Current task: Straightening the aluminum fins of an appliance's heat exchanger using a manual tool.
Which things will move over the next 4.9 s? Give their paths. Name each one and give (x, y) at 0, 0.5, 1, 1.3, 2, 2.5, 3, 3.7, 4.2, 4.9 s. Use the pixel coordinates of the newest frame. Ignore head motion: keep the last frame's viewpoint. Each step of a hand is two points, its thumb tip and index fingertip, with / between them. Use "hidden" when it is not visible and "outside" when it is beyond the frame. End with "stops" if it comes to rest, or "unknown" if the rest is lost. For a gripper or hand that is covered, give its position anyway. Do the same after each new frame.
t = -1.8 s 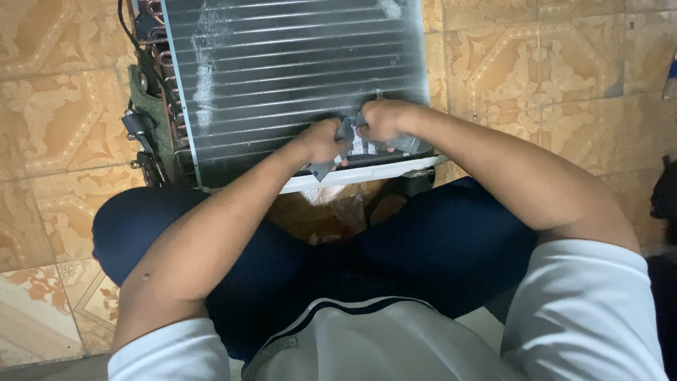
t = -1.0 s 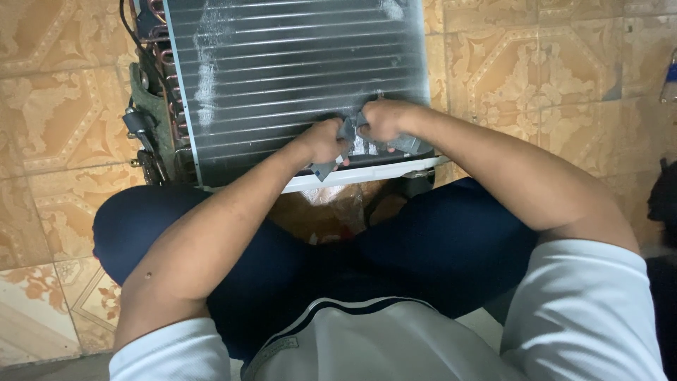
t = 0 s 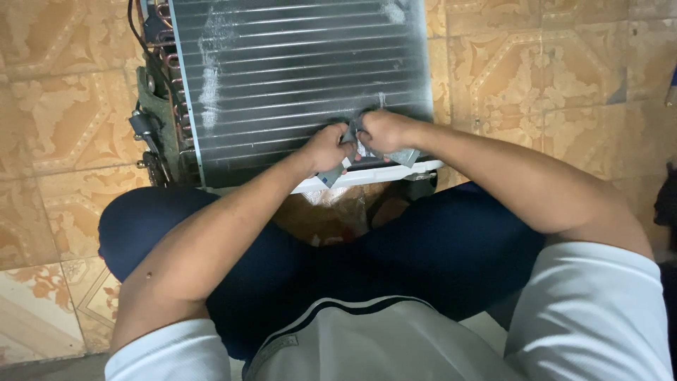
right hand: (363, 144)/(378, 154) (363, 137)/(373, 149) (368, 138)/(385, 143) (369, 136)/(383, 139) (369, 135)/(384, 143) stops

